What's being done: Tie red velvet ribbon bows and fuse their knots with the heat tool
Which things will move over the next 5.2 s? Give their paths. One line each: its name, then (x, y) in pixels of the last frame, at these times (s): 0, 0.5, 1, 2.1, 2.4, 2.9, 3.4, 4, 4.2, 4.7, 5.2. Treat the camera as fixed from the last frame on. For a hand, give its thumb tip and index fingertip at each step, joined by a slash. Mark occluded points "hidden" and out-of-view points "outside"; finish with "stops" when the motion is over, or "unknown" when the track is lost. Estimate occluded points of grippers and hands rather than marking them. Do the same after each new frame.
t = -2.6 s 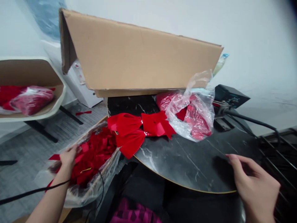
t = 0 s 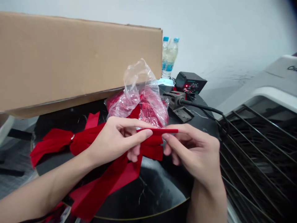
red velvet bow: (132, 152) (132, 152) (132, 152) (135, 154) (144, 160) (153, 138) (156, 148) (159, 145) (158, 143) (157, 142) (155, 141)
short red velvet strip: (158, 131) (159, 131) (160, 137) (145, 181) (184, 186) (219, 148) (158, 141) (158, 142) (157, 141) (157, 140) (155, 138)
left hand: (153, 133)/(158, 129) (153, 136)/(155, 124) (154, 140)/(158, 130) (134, 166)/(141, 152) (143, 180)/(152, 161) (153, 137)/(154, 135) (161, 147)/(156, 144) (166, 142)/(151, 140) (166, 142)/(149, 140) (159, 137)/(151, 138) (155, 136)/(152, 135)
right hand: (165, 136)/(162, 130) (166, 134)/(169, 131) (159, 139)/(156, 134) (150, 188)/(157, 196) (187, 191)/(192, 200) (217, 153)/(212, 153) (163, 149)/(161, 148) (162, 150)/(160, 149) (159, 149)/(160, 147) (158, 147)/(159, 146) (157, 147)/(159, 146)

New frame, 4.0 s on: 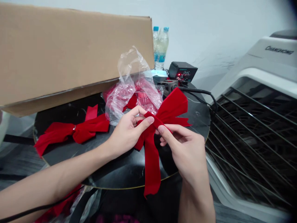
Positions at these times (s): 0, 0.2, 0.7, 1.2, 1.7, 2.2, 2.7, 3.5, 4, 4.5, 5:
red velvet bow: (155, 122) (154, 121) (154, 120) (152, 120) (154, 121) (155, 123) (155, 126) (156, 135) (158, 136) (165, 135) (154, 126)
short red velvet strip: (155, 120) (154, 119) (154, 119) (152, 118) (153, 120) (155, 122) (155, 125) (157, 135) (159, 135) (157, 131) (155, 126)
left hand: (161, 117)/(148, 119) (161, 116)/(147, 119) (155, 115)/(148, 118) (152, 115)/(149, 116) (152, 116)/(150, 115) (155, 123)/(153, 120) (156, 126)/(150, 120) (155, 134)/(154, 130) (156, 142)/(154, 128) (162, 126)/(159, 148) (158, 128)/(153, 129)
right hand: (158, 126)/(157, 127) (157, 126)/(157, 126) (155, 124)/(156, 126) (154, 124)/(156, 125) (156, 125)/(157, 128) (156, 126)/(159, 130) (157, 131)/(161, 135) (159, 141)/(165, 142) (163, 140)/(167, 143) (178, 143)/(171, 148) (170, 165)/(160, 169)

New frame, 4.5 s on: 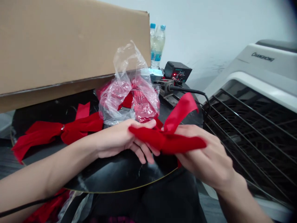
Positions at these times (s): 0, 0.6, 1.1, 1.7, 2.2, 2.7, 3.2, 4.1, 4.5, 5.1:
red velvet bow: (163, 134) (152, 126) (154, 127) (154, 132) (155, 134) (153, 140) (154, 142) (153, 133) (156, 133) (156, 131)
short red velvet strip: (155, 131) (152, 126) (154, 127) (158, 140) (158, 143) (154, 140) (153, 142) (153, 133) (156, 133) (156, 131)
left hand: (161, 125)/(158, 148) (156, 128)/(150, 129) (155, 128)/(145, 129) (156, 131)/(146, 134) (157, 134)/(148, 139) (156, 144)/(153, 143) (155, 153)/(156, 148) (155, 138)/(154, 137) (156, 138)/(158, 134) (154, 138)/(158, 133)
right hand: (175, 142)/(169, 148) (169, 165)/(158, 170) (199, 172)/(184, 173) (184, 136)/(176, 131) (171, 148)/(163, 150) (165, 148)/(156, 144) (160, 143)/(156, 142) (163, 138)/(162, 129) (165, 141)/(161, 136) (164, 137)/(160, 134)

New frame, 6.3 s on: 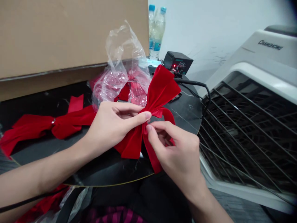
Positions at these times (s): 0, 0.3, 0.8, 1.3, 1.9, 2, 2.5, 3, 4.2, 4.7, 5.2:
red velvet bow: (149, 115) (149, 113) (145, 106) (142, 103) (142, 106) (146, 109) (147, 111) (149, 113) (151, 116) (149, 115) (145, 114)
short red velvet strip: (149, 115) (149, 112) (145, 106) (142, 103) (142, 106) (147, 109) (147, 110) (149, 113) (151, 116) (149, 115) (145, 114)
black soldering iron heat tool: (184, 81) (184, 81) (184, 81) (184, 81) (184, 81) (184, 81) (184, 81) (184, 81) (184, 81) (182, 80) (222, 87)
left hand: (152, 118)/(149, 112) (150, 115)/(149, 111) (150, 105)/(146, 104) (146, 102)/(144, 101) (147, 108)/(146, 106) (148, 112)/(148, 109) (148, 112)/(149, 111) (151, 115)/(146, 99) (151, 116)/(152, 114) (150, 115)/(151, 113) (148, 114)/(148, 112)
right hand: (150, 128)/(147, 130) (146, 127)/(144, 131) (133, 150)/(132, 156) (156, 135)/(154, 139) (154, 170)/(159, 182) (174, 132)/(174, 127) (184, 135)/(181, 131) (165, 141)/(160, 146) (169, 107)/(166, 122) (170, 81)/(176, 78) (215, 86)/(218, 87)

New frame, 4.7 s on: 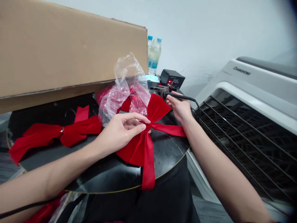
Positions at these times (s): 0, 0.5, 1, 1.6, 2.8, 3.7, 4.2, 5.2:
red velvet bow: (148, 126) (145, 125) (142, 125) (142, 126) (141, 126) (141, 126) (141, 126) (140, 123)
short red velvet strip: (148, 126) (145, 125) (142, 125) (142, 126) (141, 126) (141, 126) (141, 126) (140, 123)
black soldering iron heat tool: (175, 95) (205, 104) (187, 139) (185, 139) (186, 141) (181, 143) (179, 142) (179, 92)
left hand: (149, 126)/(150, 124) (147, 125)/(148, 123) (144, 125)/(145, 123) (143, 126)/(145, 124) (142, 127)/(145, 124) (141, 127)/(146, 123) (141, 127)/(146, 124) (139, 125)/(143, 122)
right hand: (166, 96)/(171, 93) (201, 103)/(203, 104) (174, 133)/(176, 131) (167, 133)/(171, 131) (171, 135)/(173, 134) (162, 137)/(166, 133) (159, 137)/(162, 133) (174, 92)/(176, 93)

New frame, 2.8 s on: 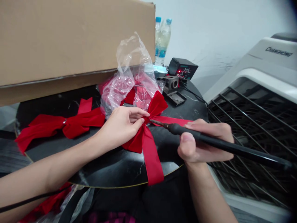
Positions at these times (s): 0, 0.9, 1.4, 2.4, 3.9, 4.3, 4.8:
red velvet bow: (146, 120) (146, 120) (146, 120) (145, 117) outside hidden hidden
red velvet bow: (64, 123) (64, 123) (64, 123) (64, 123) (62, 122) (72, 121) outside
short red velvet strip: (146, 120) (146, 120) (146, 120) (145, 117) outside hidden hidden
black soldering iron heat tool: (203, 138) (195, 139) (193, 138) (191, 82) (180, 85) stops
left hand: (147, 120)/(151, 117) (147, 120)/(152, 116) (147, 120)/(151, 117) (144, 118)/(149, 115) outside unknown
right hand: (182, 130)/(185, 128) (171, 131)/(175, 128) (167, 131)/(171, 127) (185, 82)/(187, 83) (52, 124)/(60, 112) (59, 129)/(66, 121) outside

